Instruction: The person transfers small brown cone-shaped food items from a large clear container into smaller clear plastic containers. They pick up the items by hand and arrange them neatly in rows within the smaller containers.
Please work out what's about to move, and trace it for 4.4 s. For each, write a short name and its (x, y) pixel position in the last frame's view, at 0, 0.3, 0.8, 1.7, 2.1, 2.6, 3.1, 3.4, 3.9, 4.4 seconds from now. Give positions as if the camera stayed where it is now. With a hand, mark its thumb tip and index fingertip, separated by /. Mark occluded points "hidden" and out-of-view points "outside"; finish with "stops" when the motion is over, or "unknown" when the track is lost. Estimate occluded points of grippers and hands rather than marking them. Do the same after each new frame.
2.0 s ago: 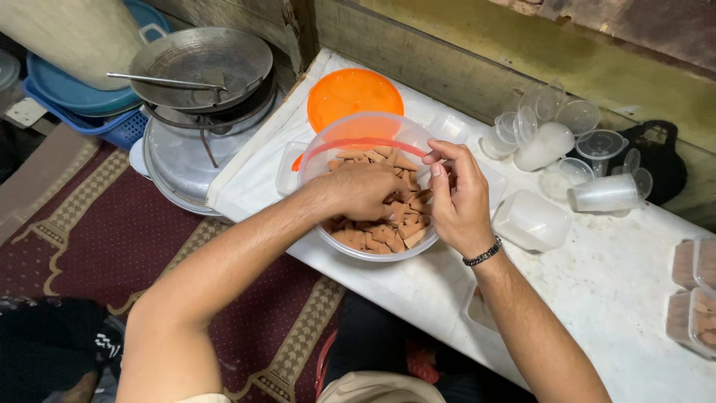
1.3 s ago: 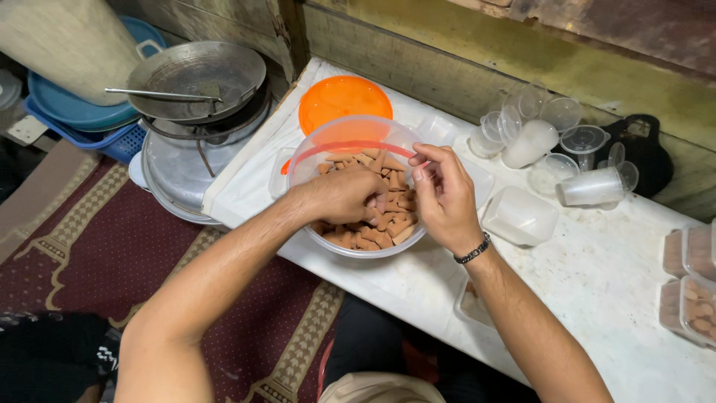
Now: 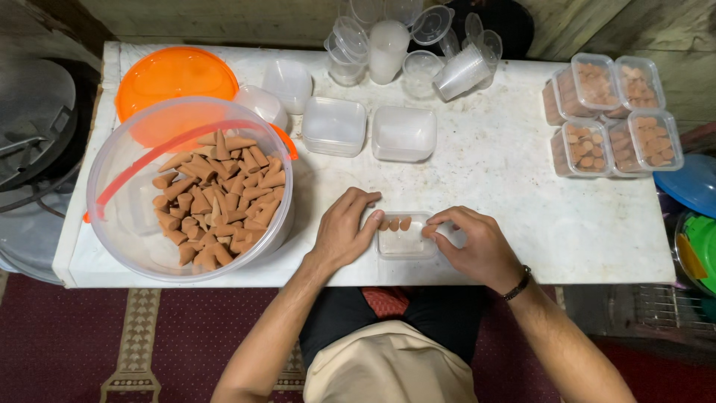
brown cone: (428, 232) (420, 232) (415, 227) (417, 226) (416, 225) (415, 224) (414, 224) (414, 223) (416, 224) hidden
left hand: (380, 211)/(380, 197) (381, 215)/(383, 207) (384, 218)/(384, 212) (384, 219)/(385, 214) (385, 219)/(384, 214) (385, 217)/(385, 214) (384, 217)/(384, 214) (384, 216)/(384, 213) (384, 223)/(382, 206) (215, 246)/(222, 220)
right hand: (434, 235)/(429, 225) (428, 232)/(425, 227) (422, 231)/(420, 227) (428, 229)/(429, 226) (426, 228)/(426, 226) (426, 223)/(422, 227) (426, 223)/(423, 225) (425, 223)/(422, 224) (423, 214)/(421, 211) (235, 178)/(223, 172)

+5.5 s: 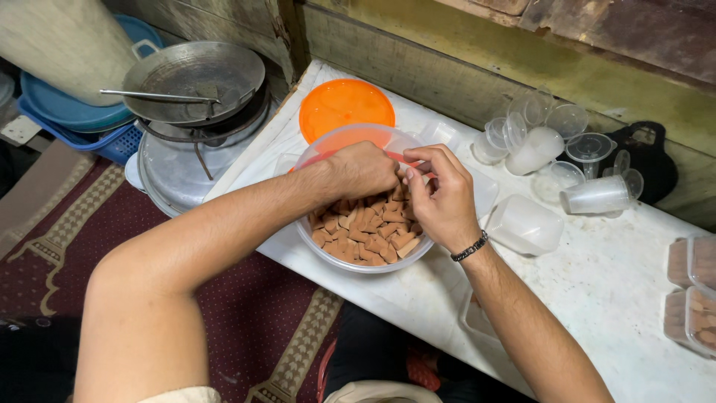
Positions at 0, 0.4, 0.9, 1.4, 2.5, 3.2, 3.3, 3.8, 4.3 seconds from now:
brown cone: hidden hidden (451, 219) (563, 301) (475, 309) stops
left hand: (377, 178)/(374, 185) (379, 176)/(375, 167) (452, 226)/(457, 212) (548, 298)/(555, 284) (476, 288)/(484, 285) (477, 289)/(484, 286) (477, 289)/(484, 286) (475, 288)/(483, 284) (477, 316)/(487, 304)
right hand: (415, 169)/(407, 156) (417, 168)/(409, 155) (462, 244)/(470, 234) (578, 314)/(589, 310) (480, 310)/(481, 313) (478, 309)/(478, 313) (478, 308)/(478, 313) (501, 312)/(495, 308) (502, 272)/(501, 262)

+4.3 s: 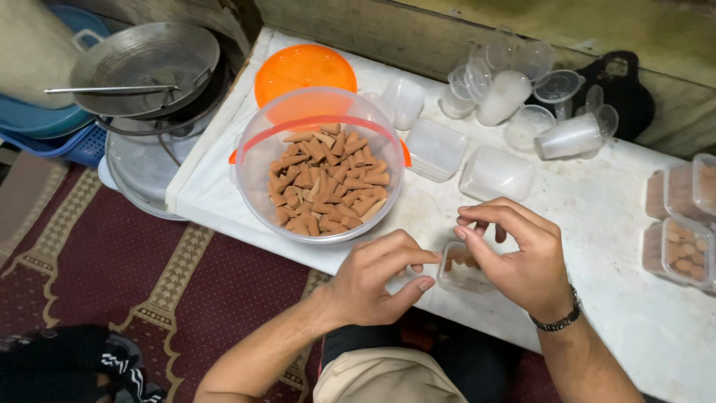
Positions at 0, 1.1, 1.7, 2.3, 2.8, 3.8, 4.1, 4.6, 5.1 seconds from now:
brown cone: hidden hidden hidden hidden (424, 223) (492, 265) (475, 271) (464, 270) (464, 270)
left hand: (435, 272)/(443, 259) (280, 162)/(283, 163) (282, 163)/(285, 168) (263, 161)/(270, 159) (398, 224)/(401, 226) (461, 242)/(465, 230) (454, 245)/(458, 236) stops
right hand: (461, 225)/(457, 215) (341, 160)/(330, 150) (342, 161)/(331, 152) (343, 157)/(334, 150) (463, 226)/(461, 208) (506, 274)/(502, 266) (482, 274)/(479, 269) (469, 274)/(468, 271) (470, 275)/(468, 272)

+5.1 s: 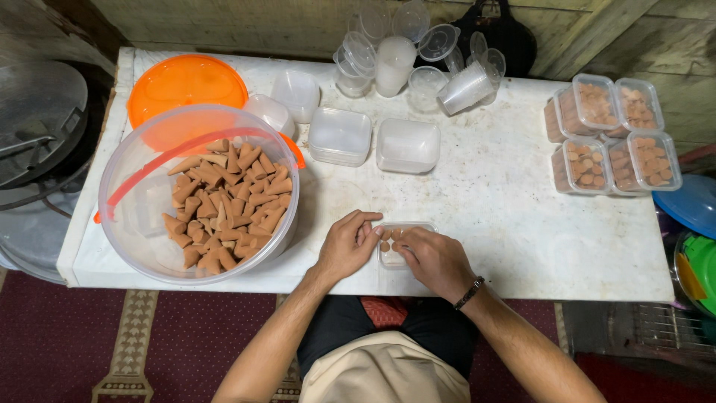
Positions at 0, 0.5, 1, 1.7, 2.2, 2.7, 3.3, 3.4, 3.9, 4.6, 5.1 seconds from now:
brown cone: hidden hidden hidden hidden hidden hidden hidden hidden (372, 230) (429, 238) (417, 248)
left hand: (378, 228)/(382, 218) (379, 228)/(381, 218) (375, 228)/(376, 215) (205, 220)/(209, 204) (234, 193)/(232, 187) (238, 198)/(235, 190) (241, 197)/(235, 189) (239, 194)/(230, 183) (369, 222)/(358, 222) (425, 234)/(412, 237) (372, 223)/(368, 211)
right hand: (401, 250)/(400, 247) (400, 252)/(399, 249) (406, 253)/(405, 243) (271, 182)/(256, 167) (234, 157)/(215, 144) (237, 160)/(218, 143) (235, 160)/(218, 142) (243, 161)/(229, 138) (398, 218)/(397, 206) (428, 240)/(426, 231) (422, 250)/(419, 246)

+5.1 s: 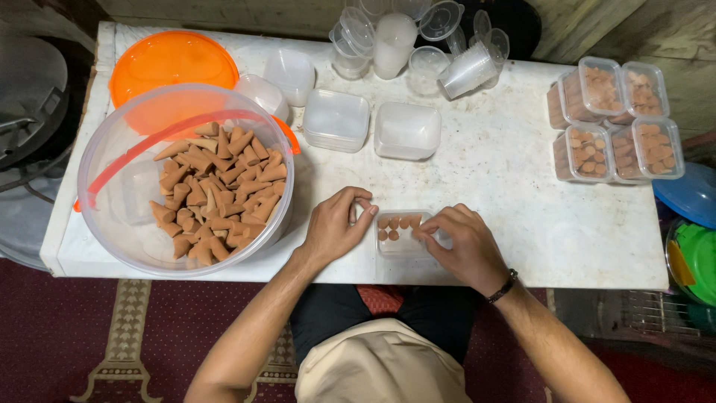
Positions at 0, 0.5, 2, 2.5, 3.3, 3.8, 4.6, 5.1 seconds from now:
left hand: (372, 208)/(368, 196) (372, 211)/(371, 201) (373, 211)/(372, 202) (373, 210)/(372, 203) (372, 212)/(371, 203) (369, 278)/(371, 251) (208, 182)/(207, 172) (258, 156)/(256, 150)
right hand: (423, 237)/(420, 233) (410, 237)/(408, 235) (411, 239)/(411, 237) (411, 238)/(411, 237) (416, 243)/(412, 236) (404, 226)/(406, 215) (272, 111)/(254, 97) (285, 112)/(273, 100)

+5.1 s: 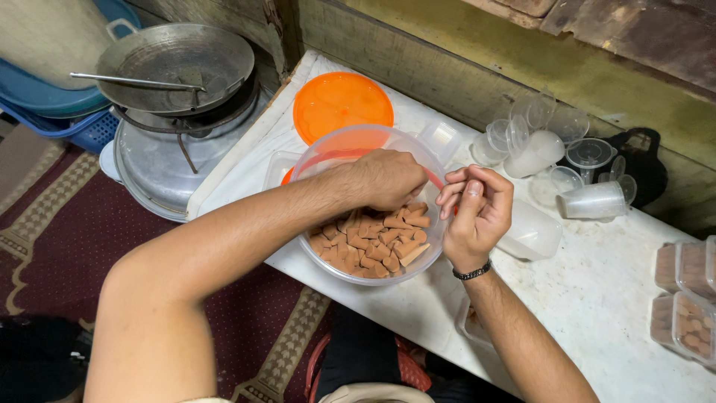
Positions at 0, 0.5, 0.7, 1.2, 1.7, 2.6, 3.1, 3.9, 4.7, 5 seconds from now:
brown cone: hidden hidden hidden (416, 181) (545, 321) (532, 333) (505, 329) stops
left hand: (409, 200)/(409, 194) (420, 204)/(414, 196) (421, 206)/(415, 201) (413, 193)/(409, 183) (547, 325)/(535, 314) (497, 292)/(498, 279) (485, 295)/(486, 284) (486, 294)/(485, 285) (485, 295)/(486, 287) (492, 304)/(496, 288)
right hand: (481, 184)/(475, 171) (478, 182)/(475, 172) (475, 182)/(472, 171) (486, 186)/(489, 176) (553, 334)/(549, 322) (544, 343)/(544, 338) (514, 338)/(513, 335) (511, 335)/(512, 332) (522, 344)/(522, 334) (538, 329)/(540, 317)

